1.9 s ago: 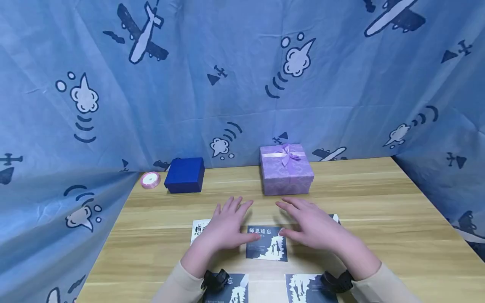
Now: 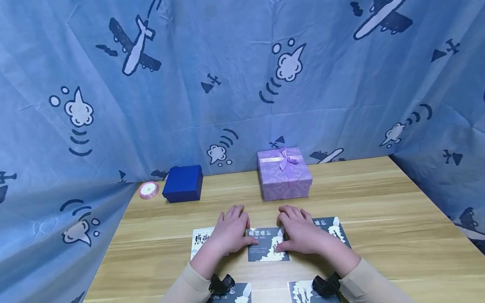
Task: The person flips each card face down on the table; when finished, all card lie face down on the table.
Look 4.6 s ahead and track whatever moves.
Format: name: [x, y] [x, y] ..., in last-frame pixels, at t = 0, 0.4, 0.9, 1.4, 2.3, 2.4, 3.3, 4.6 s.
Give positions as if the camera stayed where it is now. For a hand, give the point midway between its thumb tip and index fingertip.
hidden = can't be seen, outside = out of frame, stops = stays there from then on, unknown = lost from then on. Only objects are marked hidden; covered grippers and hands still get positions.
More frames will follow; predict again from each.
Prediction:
dark thank-you card with white back: [268, 244] [268, 243] [268, 240] [267, 233] [265, 227] [265, 225] [263, 226] [262, 229]
left hand: [261, 236] [260, 235] [261, 232] [262, 222] [259, 217] [259, 218] [260, 224] [262, 230]
right hand: [283, 237] [279, 238] [284, 234] [285, 222] [284, 218] [284, 217] [282, 221] [278, 228]

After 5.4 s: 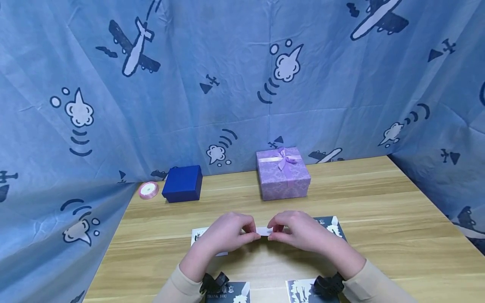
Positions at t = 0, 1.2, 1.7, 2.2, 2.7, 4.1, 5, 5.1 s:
dark thank-you card with white back: [263, 231] [264, 237] [264, 238] [275, 252] stops
left hand: [265, 237] [266, 244] [265, 243] [266, 245] [268, 238] [291, 245] [313, 229] [314, 231]
right hand: [277, 234] [278, 243] [279, 244] [278, 243] [278, 238] [296, 226] [330, 225] [331, 226]

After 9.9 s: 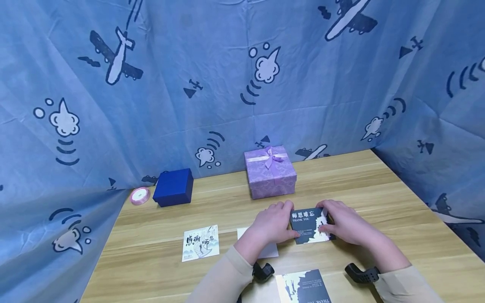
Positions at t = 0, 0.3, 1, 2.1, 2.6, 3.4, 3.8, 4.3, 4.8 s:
left hand: [304, 223] [304, 222] [304, 219] [303, 213] [301, 210] [300, 209] [300, 211] [300, 214] [304, 216]
right hand: [324, 218] [324, 216] [325, 212] [327, 207] [327, 207] [327, 208] [327, 209] stops

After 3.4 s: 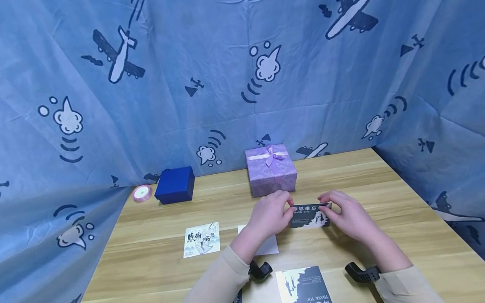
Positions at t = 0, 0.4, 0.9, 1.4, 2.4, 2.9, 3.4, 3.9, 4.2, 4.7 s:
left hand: [300, 207] [300, 209] [300, 212] [304, 214] [306, 219] [307, 222] [307, 224] [306, 224] stops
right hand: [327, 206] [327, 207] [325, 209] [325, 210] [325, 217] [325, 219] stops

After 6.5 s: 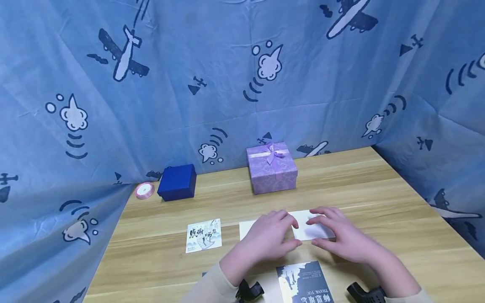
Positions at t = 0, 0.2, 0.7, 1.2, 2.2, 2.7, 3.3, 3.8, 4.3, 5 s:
left hand: [307, 235] [307, 249] [313, 278] [312, 278] [311, 286] [311, 280] [309, 280] [308, 279] stops
right hand: [317, 233] [317, 244] [319, 264] [319, 275] [316, 278] [315, 280] [319, 277] [318, 278] [319, 279] [320, 274]

